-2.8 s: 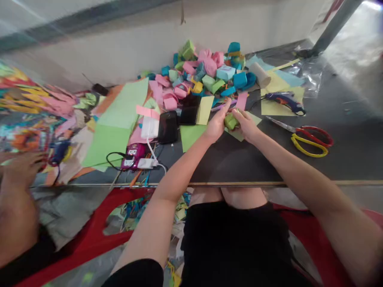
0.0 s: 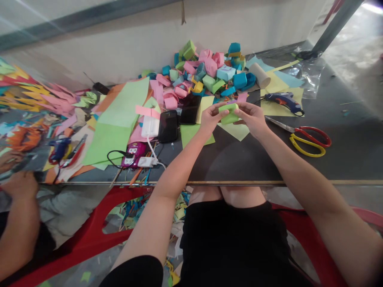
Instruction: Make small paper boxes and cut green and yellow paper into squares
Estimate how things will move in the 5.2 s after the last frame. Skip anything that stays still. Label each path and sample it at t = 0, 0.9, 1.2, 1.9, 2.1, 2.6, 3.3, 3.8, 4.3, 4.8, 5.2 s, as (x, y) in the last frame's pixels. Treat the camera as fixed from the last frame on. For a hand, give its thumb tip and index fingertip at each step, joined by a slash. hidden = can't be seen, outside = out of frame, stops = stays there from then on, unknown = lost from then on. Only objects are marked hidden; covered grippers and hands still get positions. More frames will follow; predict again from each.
small green paper box: (229, 113) hidden hidden (232, 125) (232, 125) (232, 125) (232, 125) (230, 119) (232, 114) (231, 125) (232, 126)
purple pen: (223, 105) (223, 105) (223, 105) (227, 106) (223, 100) (243, 115) (246, 116) (251, 108) (244, 113) (248, 106) (243, 115)
left hand: (226, 109)/(226, 104) (241, 127)/(245, 117) (240, 128)/(245, 118) (217, 114)/(219, 110) (214, 106)/(216, 107) (229, 114)/(233, 109) (236, 118)/(228, 118) (230, 128)/(226, 117) (234, 125)/(227, 109) (229, 135)/(226, 121) (228, 135)/(226, 122)
right hand: (232, 107)/(233, 107) (244, 105)/(243, 103) (247, 104)/(244, 103) (244, 109)/(240, 109) (241, 104)/(242, 114) (243, 103)/(239, 111) (247, 98)/(245, 111) (248, 99)/(248, 106) (228, 114)/(237, 105) (263, 85)/(250, 103) (238, 103)/(248, 111)

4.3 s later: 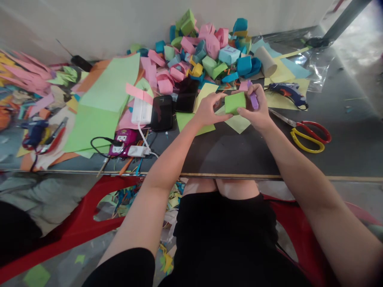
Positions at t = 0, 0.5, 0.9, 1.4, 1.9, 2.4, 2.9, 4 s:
small green paper box: (235, 103) (232, 116) stops
purple pen: (253, 99) (257, 92) (251, 103) stops
left hand: (235, 116)/(228, 97) (228, 126)/(225, 112) stops
right hand: (230, 103)/(240, 93) (271, 72)/(254, 92) (242, 91)/(250, 102) (237, 97)/(248, 105) (237, 99)/(249, 106) stops

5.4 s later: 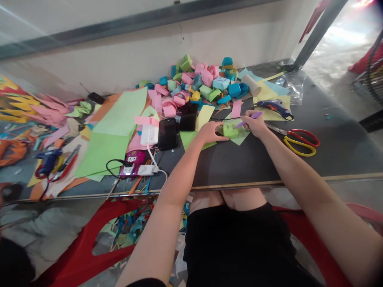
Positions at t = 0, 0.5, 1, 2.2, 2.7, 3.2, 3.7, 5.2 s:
left hand: (228, 140)/(224, 127) (228, 140)/(224, 127) (228, 140)/(225, 127) (229, 137)/(224, 119) (231, 138)/(225, 128) stops
right hand: (240, 118)/(250, 118) (238, 117)/(249, 118) (238, 117)/(249, 118) (240, 110)/(244, 113) (239, 111)/(251, 116) (237, 118)/(248, 120) stops

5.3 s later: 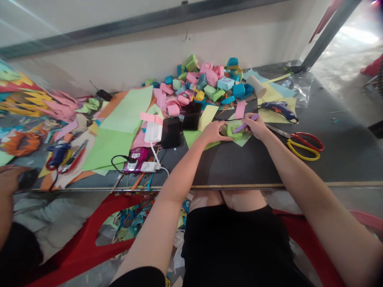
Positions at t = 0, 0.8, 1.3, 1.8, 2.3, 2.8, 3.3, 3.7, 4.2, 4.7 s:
purple pen: (247, 123) (255, 112) (249, 115) (248, 117) (245, 122) (246, 121) (223, 106) (220, 115) (216, 115) (216, 115)
small pink paper strip: (240, 109) (240, 109) (240, 109) (240, 109) (240, 109) (240, 109) (240, 109) (240, 109) (236, 112) (228, 111)
left hand: (233, 140)/(228, 128) (225, 123)/(225, 121) (229, 118)/(228, 120) (233, 121)/(231, 120) (233, 128)/(233, 123) (233, 128)/(234, 122) (216, 114)/(214, 116) (213, 120)/(213, 114) (218, 120)/(220, 116) (224, 121)/(224, 111)
right hand: (239, 119)/(250, 121) (252, 101)/(261, 114) (251, 99)/(250, 115) (248, 104)/(249, 117) (241, 111)/(243, 122) (243, 109)/(243, 123) (244, 108)/(239, 108) (239, 119)/(238, 114) (240, 118)/(237, 109) (232, 123)/(230, 122)

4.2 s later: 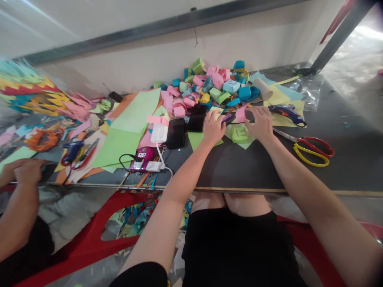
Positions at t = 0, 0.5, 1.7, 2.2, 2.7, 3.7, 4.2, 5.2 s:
small pink paper strip: (241, 115) (232, 113) (218, 111) (216, 114) hidden hidden hidden hidden
left hand: (222, 122)/(224, 118) (228, 123)/(229, 114) (221, 114)/(227, 108) (221, 112)/(223, 119) (184, 111)/(170, 98) (208, 105)/(203, 97) (210, 110)/(212, 114) (196, 76)/(192, 82)
right hand: (244, 120)/(242, 112) (236, 126)/(234, 124) (305, 152)/(306, 146) (307, 154)/(310, 152) (299, 149)/(309, 143) (301, 146)/(308, 142) (291, 148)/(294, 143) (292, 147)/(294, 142)

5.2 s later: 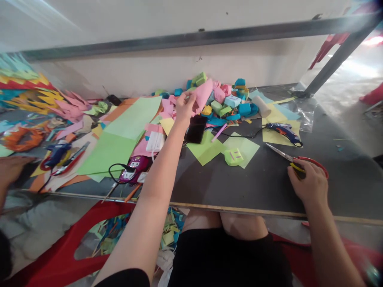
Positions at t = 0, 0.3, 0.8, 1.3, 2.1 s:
larger pink paper sheet: (202, 96) (226, 118) (208, 136) (217, 137) (217, 120)
left hand: (200, 90)/(195, 94) (213, 100)/(208, 103) (211, 119)/(214, 126) (212, 118)/(209, 122) (210, 132)/(213, 124)
right hand: (290, 165)/(292, 161) (268, 158)/(270, 147) (230, 146)/(230, 139) (231, 149)/(229, 137) (218, 121)/(221, 121)

